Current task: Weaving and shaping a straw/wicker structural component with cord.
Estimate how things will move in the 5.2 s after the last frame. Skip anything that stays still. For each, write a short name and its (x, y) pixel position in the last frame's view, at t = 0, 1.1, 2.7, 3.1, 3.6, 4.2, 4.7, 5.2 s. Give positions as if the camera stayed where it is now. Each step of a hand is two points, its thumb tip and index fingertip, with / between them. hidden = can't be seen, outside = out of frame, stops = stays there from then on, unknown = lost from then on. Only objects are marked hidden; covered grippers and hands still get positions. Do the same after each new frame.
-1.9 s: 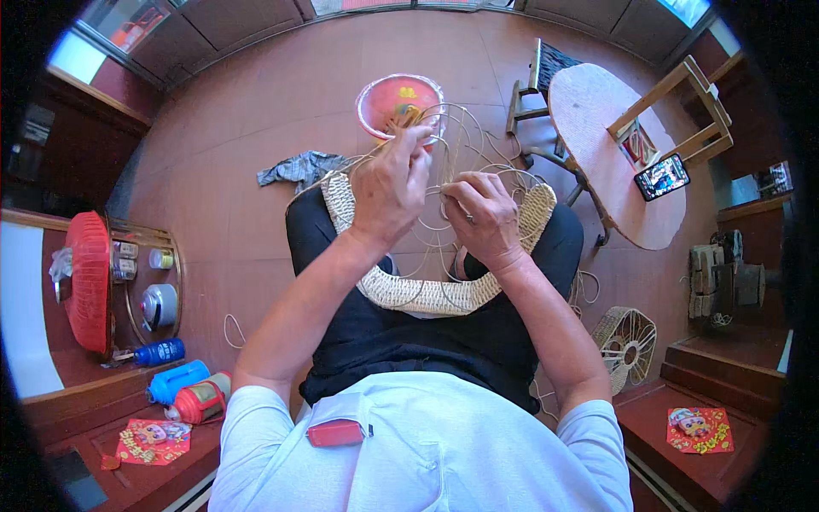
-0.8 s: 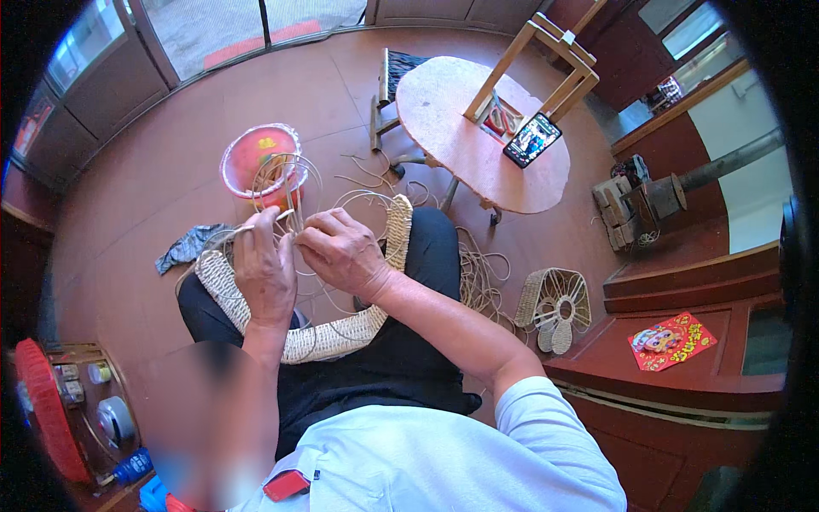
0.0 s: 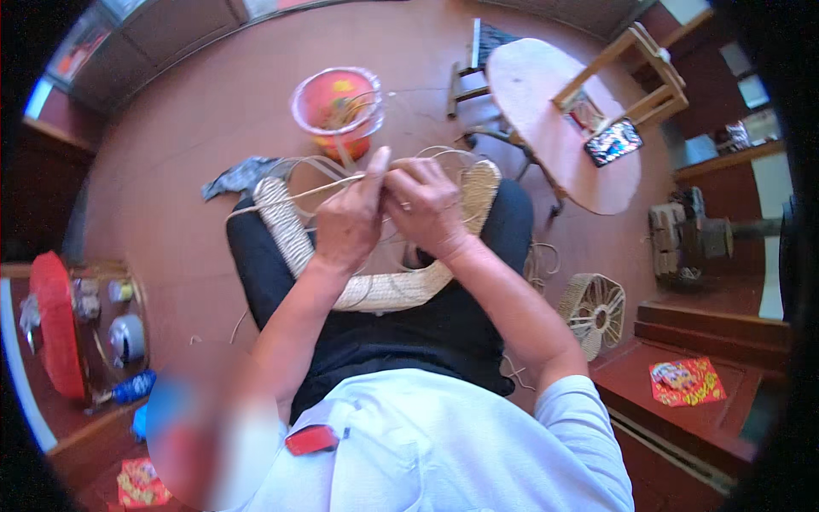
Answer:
long straw cord: (307, 195) (350, 245) (269, 236) (250, 257) (269, 158) (293, 164) (300, 170) (301, 181)
left hand: (373, 192)/(378, 148) (328, 296)/(340, 299) (173, 357)/(164, 341) (340, 183)/(336, 172) (379, 124)/(373, 116) (361, 177)/(338, 130) (369, 181)/(344, 129) (367, 194)/(364, 140)

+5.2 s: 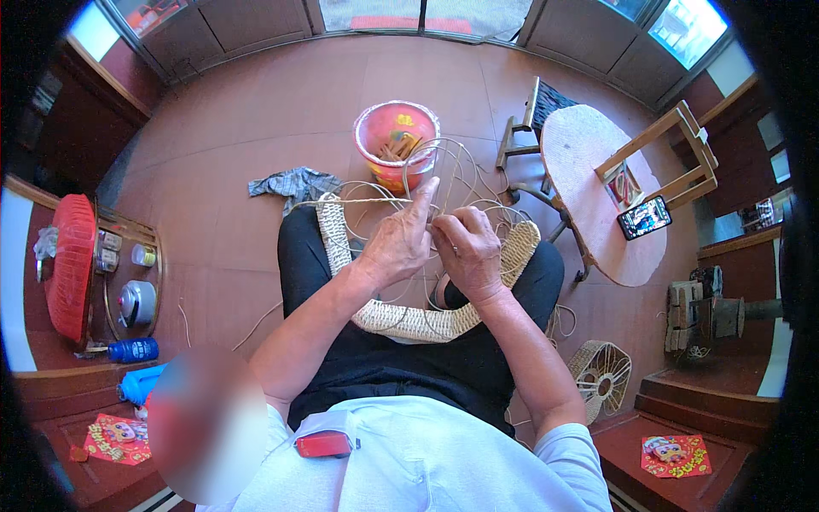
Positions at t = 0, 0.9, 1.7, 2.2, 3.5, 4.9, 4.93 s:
long straw cord: (365, 201) (383, 190) (287, 281) (252, 265) (359, 181) (354, 191) (354, 191)
left hand: (422, 228)/(430, 178) (408, 251)/(413, 241) (204, 334)/(195, 316) (111, 360)/(112, 365) (362, 215)/(349, 184) (424, 229)/(413, 200) (425, 229)/(414, 200)
right hand: (438, 231)/(440, 224) (440, 231)/(442, 225) (428, 224)/(448, 212) (425, 219)/(441, 212) (435, 227)/(432, 218) (442, 234)/(432, 221) (443, 234)/(432, 220)

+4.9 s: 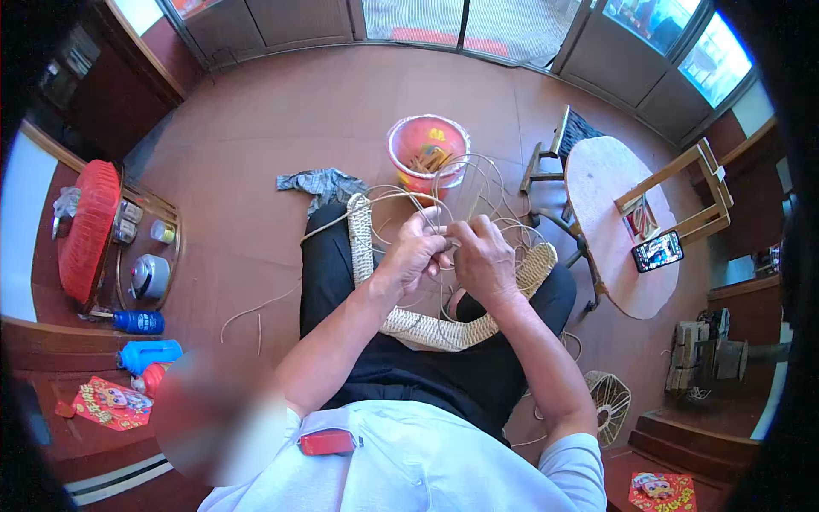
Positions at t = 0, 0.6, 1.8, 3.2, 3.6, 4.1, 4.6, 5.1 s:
long straw cord: (384, 196) (384, 231) (280, 274) (412, 193) (419, 203) (436, 255) (329, 266) (255, 257)
left hand: (448, 241)/(440, 212) (433, 252)/(428, 244) (143, 338)/(138, 339) (447, 236)/(444, 205) (445, 251)/(435, 223) (438, 268)/(435, 263) (234, 276)/(240, 280) (69, 294)/(78, 310)

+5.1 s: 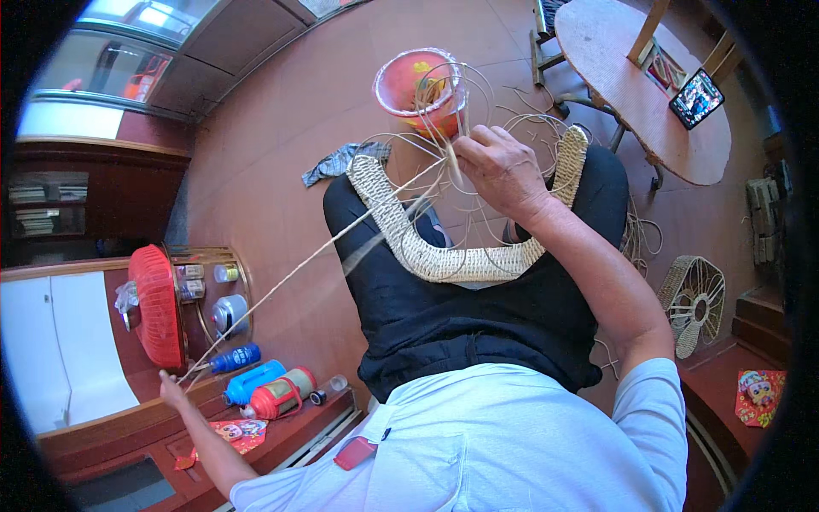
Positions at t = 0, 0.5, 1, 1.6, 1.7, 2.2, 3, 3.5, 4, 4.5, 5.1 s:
long straw cord: (311, 256) (394, 180) (405, 173) (449, 130) (446, 124) (453, 109) (453, 102) (454, 105) stops
left hand: (157, 367)/(171, 376) (357, 228)/(350, 210) (382, 198)/(372, 170) (438, 111)/(425, 107) (433, 95)/(422, 91) (436, 65)/(435, 64) (434, 65)/(431, 66) (433, 63)/(431, 67) (434, 64)/(433, 66) (437, 65)/(437, 67) (437, 89)/(440, 97)
right hand: (457, 161)/(464, 151) (453, 159)/(460, 154) (456, 161)/(462, 156) (478, 163)/(469, 134) (480, 164)/(472, 135) (482, 161)/(479, 141) (445, 66)/(449, 62) (446, 64)/(452, 63) (435, 68)/(451, 63) (438, 68)/(450, 63) (440, 69)/(444, 64)

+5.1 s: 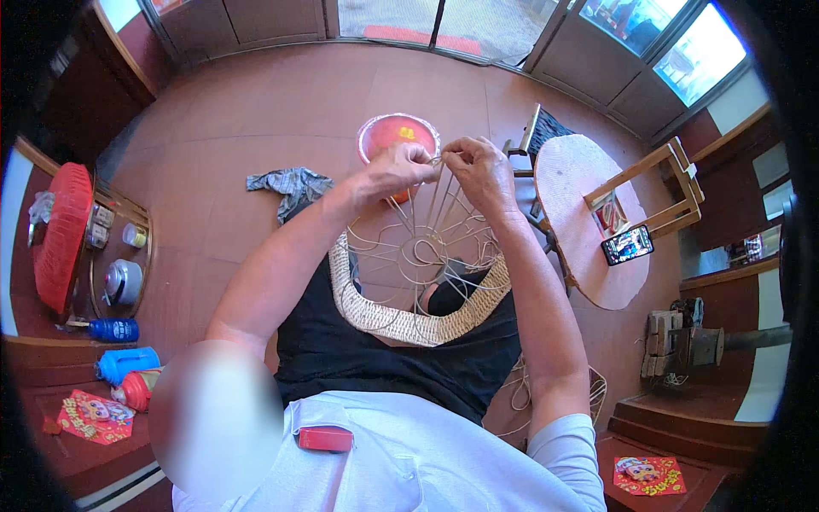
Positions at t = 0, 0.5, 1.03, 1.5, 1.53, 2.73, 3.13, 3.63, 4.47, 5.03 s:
wire basket frame with woven straw rim: (424, 256) (424, 254) (423, 250) (400, 241) (420, 243) (423, 256) (421, 257) (423, 256) (423, 253) (423, 248)
long straw cord: (438, 192) (440, 189) (433, 138) (188, 111) (217, 112) (435, 170) (438, 165) (440, 158) (442, 159) (438, 152)
left hand: (433, 168)/(430, 174) (436, 153)/(440, 142) (416, 118)/(413, 133) unknown

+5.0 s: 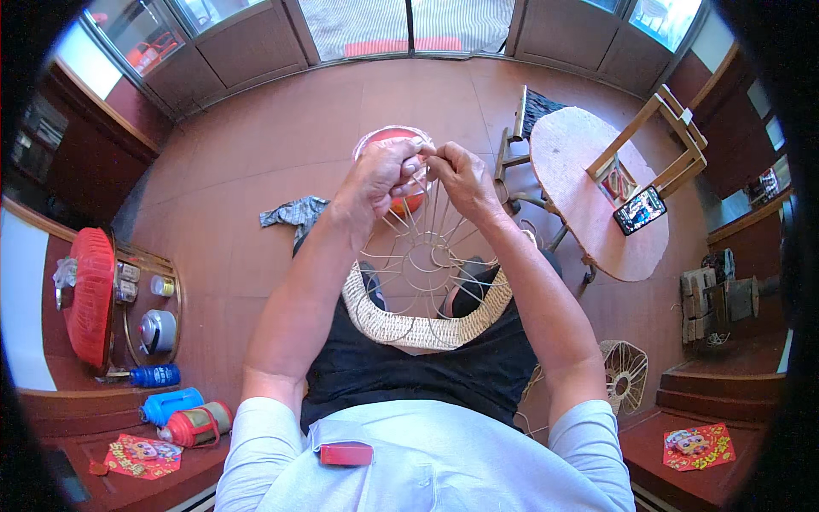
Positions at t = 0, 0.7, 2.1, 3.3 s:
long straw cord: (422, 160) (225, 186) (428, 170) (418, 251)
left hand: (421, 142)/(431, 150) (28, 251)/(34, 252) (428, 175)/(432, 182) (407, 256)/(392, 268)
right hand: (429, 158)/(429, 158) (429, 156)/(430, 164) (443, 163)/(441, 169) (414, 261)/(412, 241)

